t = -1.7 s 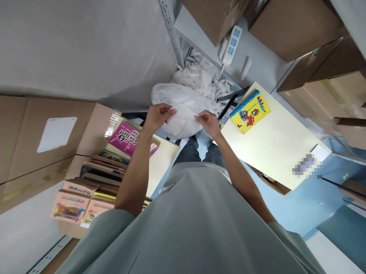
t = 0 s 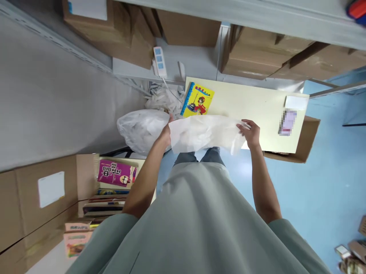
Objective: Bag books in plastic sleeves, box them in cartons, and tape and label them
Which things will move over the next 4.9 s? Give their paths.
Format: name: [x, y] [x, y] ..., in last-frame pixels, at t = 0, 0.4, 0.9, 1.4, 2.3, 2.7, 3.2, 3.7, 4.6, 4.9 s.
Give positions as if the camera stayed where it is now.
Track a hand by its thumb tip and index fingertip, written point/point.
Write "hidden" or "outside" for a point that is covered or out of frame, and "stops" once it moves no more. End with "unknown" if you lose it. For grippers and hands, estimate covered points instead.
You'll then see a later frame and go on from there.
translucent plastic sleeve: [206, 132] [248, 130] [246, 123] [241, 122] [241, 119] [245, 119] stops
yellow book with blue spine: [197, 102] [197, 102] [197, 102] [197, 102] [197, 102] [197, 102] [197, 102] [198, 102] [191, 94] [231, 111]
left hand: [181, 115]/[184, 127] [219, 117]/[213, 121] [208, 110]/[207, 119] [206, 116]/[205, 120] [239, 125]/[235, 113] [243, 132]/[242, 118] [229, 126]/[221, 113] [201, 109]/[189, 101] [184, 98]/[178, 101] [226, 115]/[219, 117]
right hand: [236, 124]/[241, 122] [265, 123]/[268, 127] [265, 120]/[263, 123] [264, 124]/[261, 127] [236, 122]/[235, 113] [248, 131]/[250, 122] [247, 129]/[251, 118] [217, 133]/[218, 119] [210, 121]/[207, 115] [248, 120]/[236, 122]

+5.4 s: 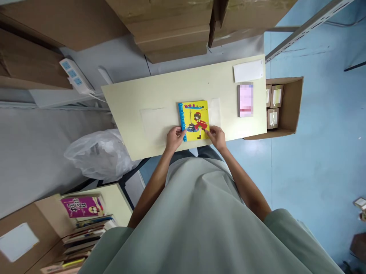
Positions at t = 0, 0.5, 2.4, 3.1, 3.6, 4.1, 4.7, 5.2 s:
translucent plastic sleeve: [178, 123] [179, 125] [169, 126] [158, 130] [157, 128] [155, 129] [156, 128] [131, 114]
yellow book with blue spine: [194, 120] [192, 123] [190, 121] [174, 125] [161, 126] [159, 128] [160, 128] [133, 113]
left hand: [188, 129]/[183, 131] [186, 132]/[181, 132] [209, 121]/[208, 117] [176, 144]/[176, 143] [160, 143]/[165, 145] [158, 139]/[146, 136] [150, 133]/[151, 136] [122, 120]/[127, 120]
right hand: [205, 129]/[206, 130] [218, 122]/[222, 119] [199, 120]/[194, 119] [177, 116]/[175, 105] [151, 116]/[155, 108] [160, 120]/[161, 106] [172, 131]/[175, 124] [150, 116]/[152, 108]

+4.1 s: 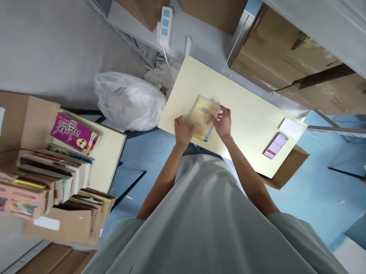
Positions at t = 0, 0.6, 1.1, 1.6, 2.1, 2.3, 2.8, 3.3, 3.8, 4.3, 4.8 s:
translucent plastic sleeve: [202, 118] [202, 118] [193, 94] stops
yellow book with blue spine: [204, 119] [202, 119] [194, 94] stops
small brown carton with white label: hidden hidden hidden [45, 232] [45, 232] [45, 232] [48, 232] [52, 231] [36, 248] outside [99, 257]
left hand: [193, 125]/[185, 117] [191, 116]/[189, 120] [179, 91]/[182, 94] [134, 125]/[139, 121] [84, 222]/[80, 209] [84, 237]/[71, 229] [91, 227]/[72, 218] [92, 223]/[79, 215] [70, 248]/[63, 235] outside outside/[73, 232]
right hand: [209, 114]/[217, 105] [208, 127]/[213, 124] [201, 105]/[206, 100] [159, 130]/[164, 121] [113, 203]/[116, 194] [107, 219]/[111, 210] [93, 242]/[99, 232] [94, 249]/[101, 239] [90, 250]/[94, 241] [87, 246]/[95, 228] [178, 231]/[181, 202]

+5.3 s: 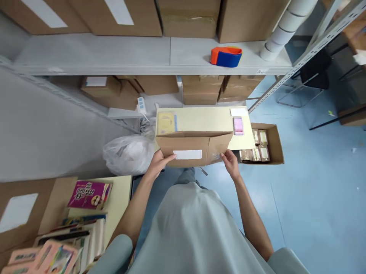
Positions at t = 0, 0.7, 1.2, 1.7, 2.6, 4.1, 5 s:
small brown carton with white label: [193, 148] [201, 116] [210, 115] [210, 112] [207, 114] stops
left hand: [178, 155]/[174, 146] [181, 116]/[186, 120] [196, 117]/[195, 119] [198, 113]/[194, 116] [197, 119]/[192, 118] [198, 124]/[196, 109] [197, 116]/[196, 116]

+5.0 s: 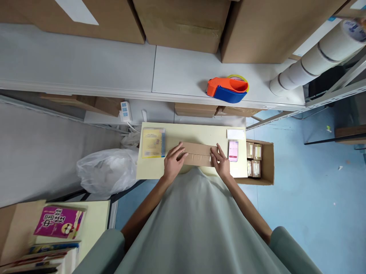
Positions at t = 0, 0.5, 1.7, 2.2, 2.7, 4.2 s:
small brown carton with white label: [197, 155] [196, 152] [197, 154] [195, 155] [193, 159] [166, 150]
orange and blue tape dispenser: [228, 89] [228, 89] [228, 89] [228, 89] [225, 88] [189, 150]
left hand: [187, 153]/[187, 150] [192, 151]/[187, 150] [186, 149]/[183, 147] [181, 150]/[181, 148] [193, 115]/[197, 111] [159, 158]/[162, 154]
right hand: [213, 155]/[210, 149] [202, 150]/[210, 143] [210, 152]/[212, 145] [211, 152]/[210, 149] [222, 97]/[232, 83] [182, 161]/[188, 150]

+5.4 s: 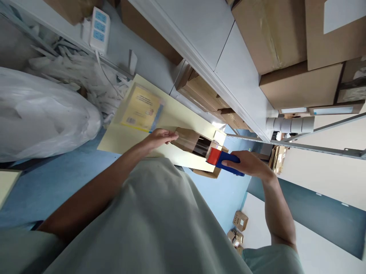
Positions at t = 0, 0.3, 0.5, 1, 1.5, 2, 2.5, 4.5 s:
small brown carton with white label: [189, 140] [189, 140] [190, 140] [192, 143] [196, 145] [199, 147] [194, 146] [200, 146]
orange and blue tape dispenser: [220, 158] [218, 153] [217, 152] [215, 154] [210, 156] [218, 158] [209, 150] [210, 151]
left hand: [181, 137]/[176, 139] [185, 135]/[179, 138] [186, 136]/[181, 139] [190, 152]/[187, 128] [193, 151]/[198, 143] [191, 150]/[195, 144] [191, 150]/[194, 141] [194, 156]/[200, 136]
right hand: [220, 162]/[230, 168] [216, 155]/[228, 162] [216, 154]/[228, 162] [213, 156]/[227, 164] [208, 157]/[221, 163] [216, 160]/[230, 166] [212, 155]/[217, 153] [215, 153]/[215, 155]

